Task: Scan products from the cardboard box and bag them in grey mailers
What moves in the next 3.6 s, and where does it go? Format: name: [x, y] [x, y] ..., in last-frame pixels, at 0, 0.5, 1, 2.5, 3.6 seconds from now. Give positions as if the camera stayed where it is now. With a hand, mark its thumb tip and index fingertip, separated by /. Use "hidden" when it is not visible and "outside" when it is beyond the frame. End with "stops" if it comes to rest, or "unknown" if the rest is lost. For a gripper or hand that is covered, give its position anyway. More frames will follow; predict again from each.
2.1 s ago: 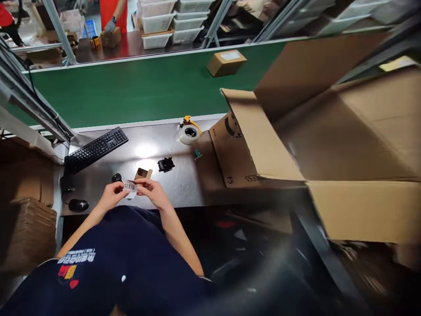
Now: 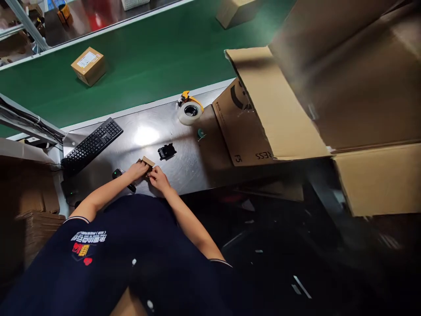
small open cardboard box: [147, 165] [144, 166] [140, 167] [139, 172] [146, 169]
black plastic part: [166, 152] [166, 152] [166, 152] [169, 166] [174, 173]

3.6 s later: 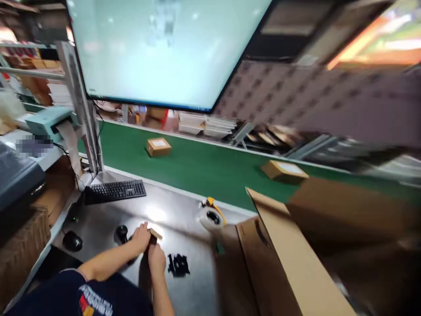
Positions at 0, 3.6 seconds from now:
small open cardboard box: [153, 237] [139, 228]
left hand: [148, 234]/[152, 233] [54, 240]/[65, 243]

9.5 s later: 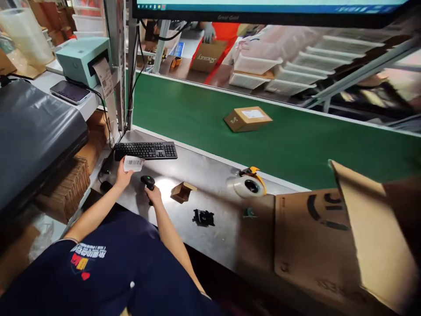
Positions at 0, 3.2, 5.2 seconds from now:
white barcode-labelled packet: [133, 163] [142, 184] hidden
black barcode scanner: [148, 183] [168, 195] [168, 195]

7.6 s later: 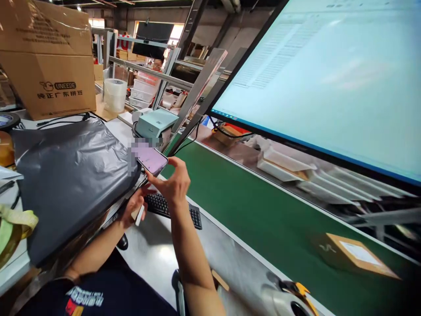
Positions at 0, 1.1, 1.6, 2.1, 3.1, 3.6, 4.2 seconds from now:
white barcode-labelled packet: [139, 213] [202, 270] [200, 271] [213, 279] hidden hidden hidden
smartphone: [150, 158] [230, 270] [232, 274] [237, 278] [237, 291] [240, 290] [242, 291]
left hand: [142, 192]/[154, 182] [218, 242]/[241, 276] [219, 244]/[246, 291] [239, 259]/[247, 296] unknown
right hand: [150, 170]/[169, 160] outside/[250, 278] outside/[251, 282] outside/[271, 283] [257, 307]/[250, 285] outside/[254, 281] outside/[253, 284]

